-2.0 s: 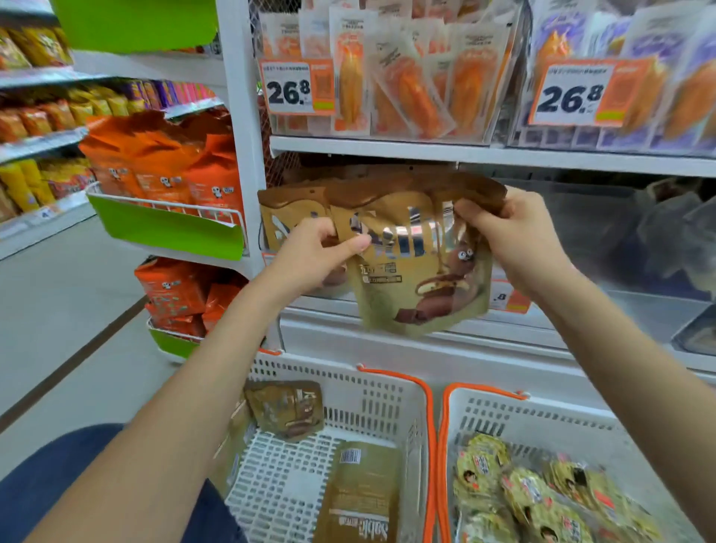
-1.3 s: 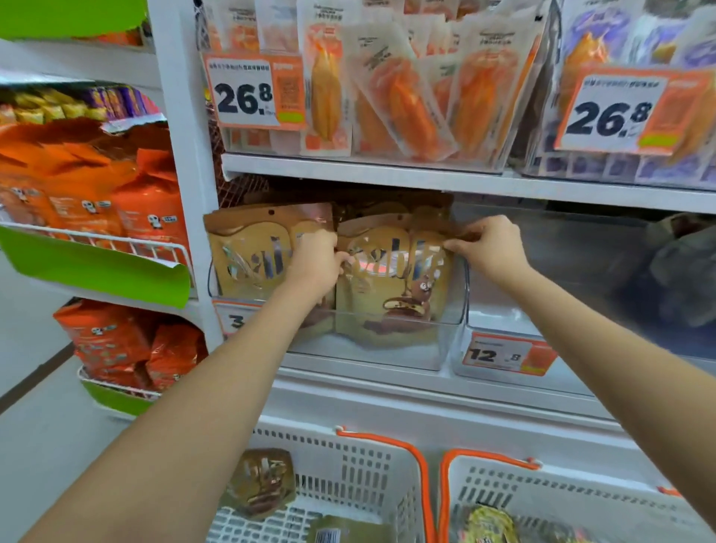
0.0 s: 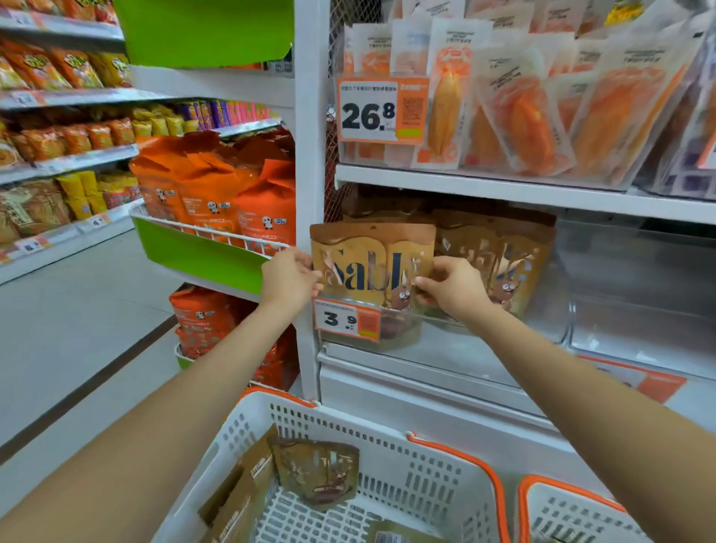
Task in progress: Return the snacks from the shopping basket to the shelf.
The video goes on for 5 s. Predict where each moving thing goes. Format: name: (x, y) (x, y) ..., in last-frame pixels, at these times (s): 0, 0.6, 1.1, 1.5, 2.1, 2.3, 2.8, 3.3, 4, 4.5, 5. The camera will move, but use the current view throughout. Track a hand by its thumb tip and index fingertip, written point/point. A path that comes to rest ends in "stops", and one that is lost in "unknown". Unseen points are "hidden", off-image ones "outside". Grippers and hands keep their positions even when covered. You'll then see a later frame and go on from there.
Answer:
brown Sablé snack pouch: (317, 472) (317, 472) (317, 472) (320, 471) (320, 479) (321, 479) (330, 495) (327, 498) (345, 444) (528, 481) (585, 537)
brown Sablé snack pouch: (401, 534) (401, 534) (401, 534) (401, 534) outside (387, 537) outside outside outside (475, 495) (568, 395)
left hand: (312, 273)/(312, 264) (322, 271)/(305, 276) (285, 460)/(284, 461) (291, 452)/(288, 439) (286, 461)/(277, 465) (288, 460)/(278, 464) (302, 488)/(294, 490) (305, 509)/(290, 506) (317, 409)/(321, 404) (430, 377)/(472, 404) (552, 418)/(547, 439)
right hand: (419, 280)/(424, 284) (425, 290)/(441, 277) outside/(419, 537) outside/(415, 509) outside outside outside outside (418, 494)/(424, 509) (657, 349)/(666, 385) (686, 388)/(709, 414)

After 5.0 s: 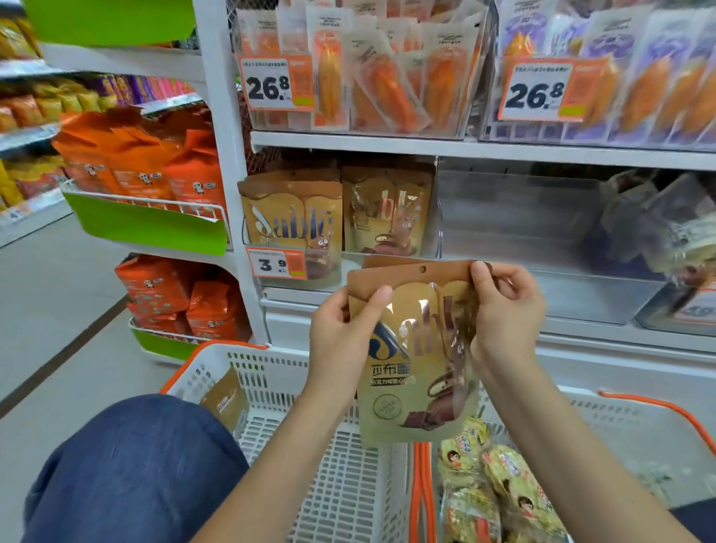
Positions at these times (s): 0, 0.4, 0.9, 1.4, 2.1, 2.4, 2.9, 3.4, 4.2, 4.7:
brown Sablé snack pouch: (416, 353) (384, 274) (391, 195) (388, 212) (390, 229) (387, 235) stops
brown Sablé snack pouch: (226, 401) (226, 401) hidden hidden hidden hidden (223, 405) (201, 419) (292, 401) (334, 343)
left hand: (386, 281)/(389, 297) (334, 210)/(336, 227) (338, 169)/(342, 170) (343, 183)/(339, 196) (347, 206)/(342, 199) (325, 230)/(325, 222) (232, 411)/(229, 423) (185, 438)/(169, 419) (290, 384)/(291, 380) (288, 318)/(265, 296)
right hand: (478, 262)/(481, 271) (438, 227)/(427, 232) (436, 158)/(428, 155) (433, 190)/(431, 189) (426, 197)/(438, 188) (426, 210)/(455, 189) (322, 406)/(329, 395) (241, 408)/(240, 392) (308, 394)/(300, 386) (384, 288)/(384, 285)

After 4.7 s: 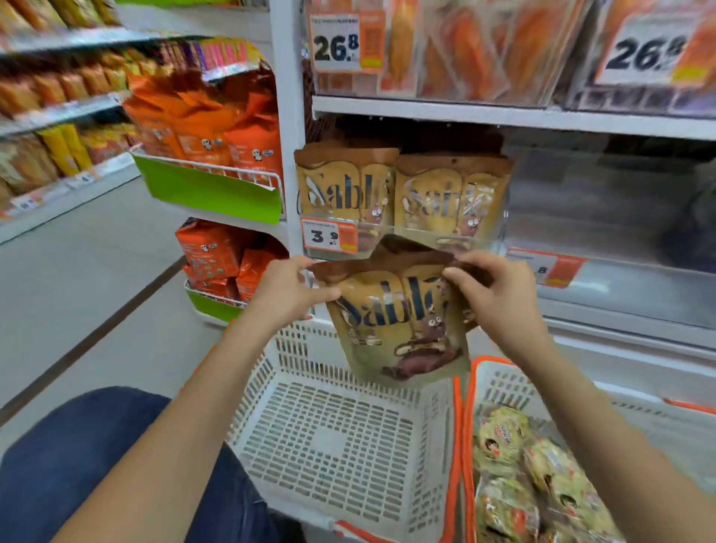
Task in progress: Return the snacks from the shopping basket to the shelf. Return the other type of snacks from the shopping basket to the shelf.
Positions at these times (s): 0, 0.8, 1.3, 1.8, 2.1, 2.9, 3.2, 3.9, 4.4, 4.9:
brown Sablé snack pouch: (394, 319) (342, 148) (345, 164) (350, 200) (348, 201) (353, 208) stops
brown Sablé snack pouch: (401, 246) (452, 165) (455, 185) (445, 213) (444, 210) (442, 217) (445, 219) (423, 214) stops
clear packet of round crackers: hidden hidden hidden hidden hidden hidden hidden hidden (511, 502) (521, 486)
clear packet of round crackers: hidden hidden hidden hidden hidden hidden hidden (555, 468) (555, 468) (572, 470)
left hand: (342, 291)/(320, 267) (291, 78)/(293, 86) (293, 114)/(296, 119) (309, 150)/(312, 151) (309, 163)/(306, 154) (306, 183)/(307, 183) (320, 169)/(307, 150) (480, 372)/(491, 373) (478, 489)/(496, 462) (514, 471)/(498, 452)
right hand: (446, 267)/(445, 265) (471, 107)/(472, 101) (480, 137)/(475, 134) (465, 191)/(452, 179) (453, 165)/(452, 158) (401, 161)/(392, 160) (440, 155)/(446, 149) (563, 449)/(574, 418) (534, 515)/(555, 447) (570, 485)/(592, 463)

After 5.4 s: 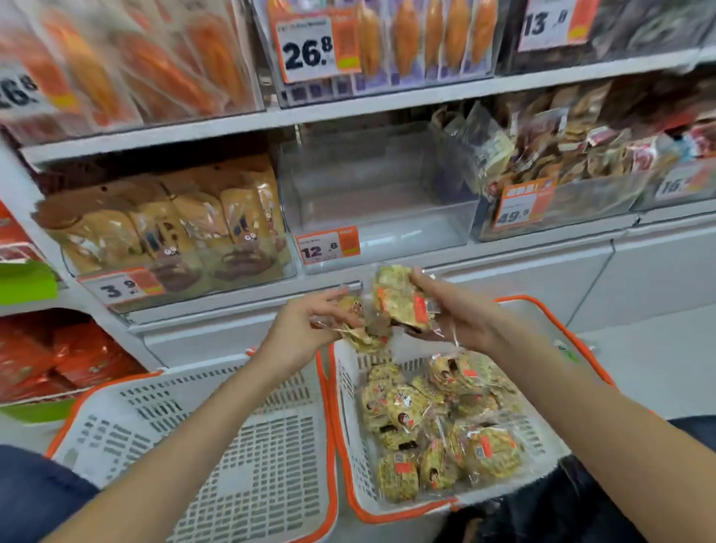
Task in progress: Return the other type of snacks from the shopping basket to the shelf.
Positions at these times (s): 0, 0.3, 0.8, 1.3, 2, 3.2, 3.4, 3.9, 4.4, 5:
clear packet of round crackers: (360, 325) (335, 255) (315, 291) (291, 317) (307, 313) hidden hidden hidden hidden hidden
clear packet of round crackers: (403, 299) (390, 266) (334, 230) (306, 291) (344, 283) (355, 175) (325, 175) (316, 190) stops
clear packet of round crackers: (407, 408) (407, 408) (407, 408) (407, 408) (407, 408) (407, 408) (407, 408) (407, 408) (407, 408) (391, 426)
left hand: (344, 333)/(362, 320) (325, 275)/(327, 233) (303, 293)/(311, 272) (282, 285)/(314, 290) (293, 301)/(311, 300) (295, 256)/(291, 207) (288, 255)/(297, 210) (289, 270)/(299, 221) (292, 279)/(306, 265) (400, 428)/(385, 414)
right hand: (409, 272)/(397, 290) (396, 238)/(375, 253) (339, 238)/(351, 232) (318, 308)/(312, 303) (360, 293)/(353, 291) (351, 175)/(367, 169) (321, 171)/(337, 163) (318, 186)/(336, 176) (405, 216)/(402, 209) (405, 431)/(406, 414)

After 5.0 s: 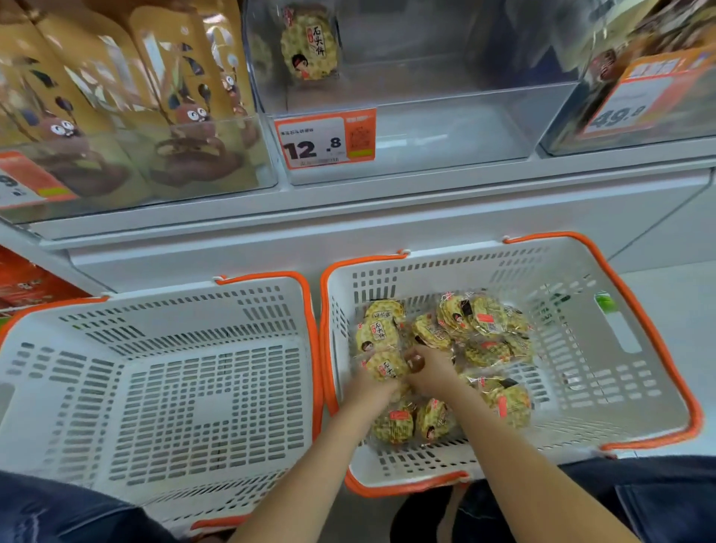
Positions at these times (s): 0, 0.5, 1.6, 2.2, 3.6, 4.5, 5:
clear packet of round crackers: (386, 367) (393, 375) (306, 313) hidden hidden hidden hidden
clear packet of round crackers: (431, 334) (426, 335) (323, 308) (298, 256) (310, 64) stops
clear packet of round crackers: hidden hidden (432, 417) (432, 417) (432, 417) (432, 417) (412, 386)
clear packet of round crackers: hidden hidden hidden (454, 397) (454, 397) (464, 401) (448, 372)
left hand: (401, 381)/(382, 360) (388, 366)/(384, 377) (276, 295)/(291, 290) (272, 246)/(260, 223) (320, 295)/(328, 274) (380, 352)/(362, 356) (414, 349)/(419, 359)
right hand: (404, 379)/(407, 358) (387, 332)/(400, 326) (348, 298)/(339, 302) (290, 247)/(300, 238) (384, 192)/(379, 183) (474, 405)/(440, 378) (442, 388)/(436, 363)

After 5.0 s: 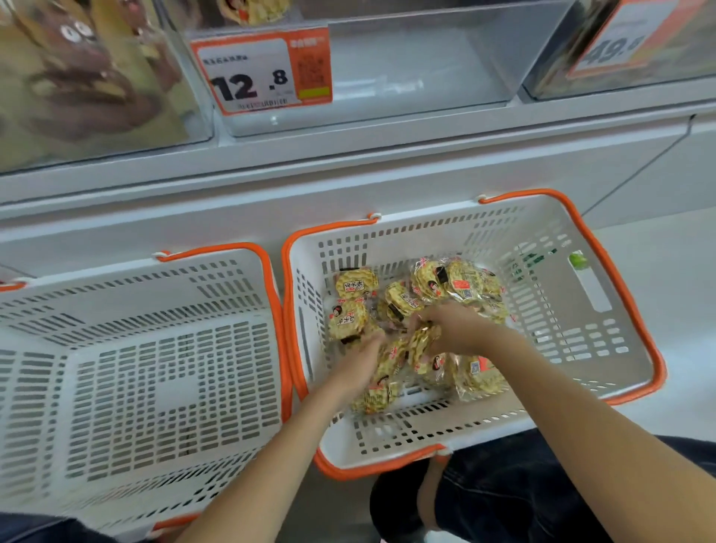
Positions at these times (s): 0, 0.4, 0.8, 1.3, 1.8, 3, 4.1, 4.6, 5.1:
clear packet of round crackers: (388, 358) (328, 282) (209, 258) (189, 240) (198, 241) hidden hidden hidden hidden
clear packet of round crackers: (425, 345) (395, 270) (283, 266) (266, 211) (206, 290) outside (262, 6) (262, 6) hidden
left hand: (389, 323)/(395, 331) (329, 279)/(328, 255) (188, 256)/(212, 232) (153, 243)/(185, 214) (197, 275)/(205, 217) (105, 149)/(73, 104) (280, 295)/(283, 290) (349, 333)/(338, 318) (367, 317)/(338, 327)
right hand: (419, 359)/(412, 334) (397, 245)/(394, 227) (338, 256)/(326, 190) (330, 219)/(321, 165) (235, 280)/(265, 238) outside (435, 213)/(449, 214) (384, 344)/(400, 341) (370, 345)/(393, 337)

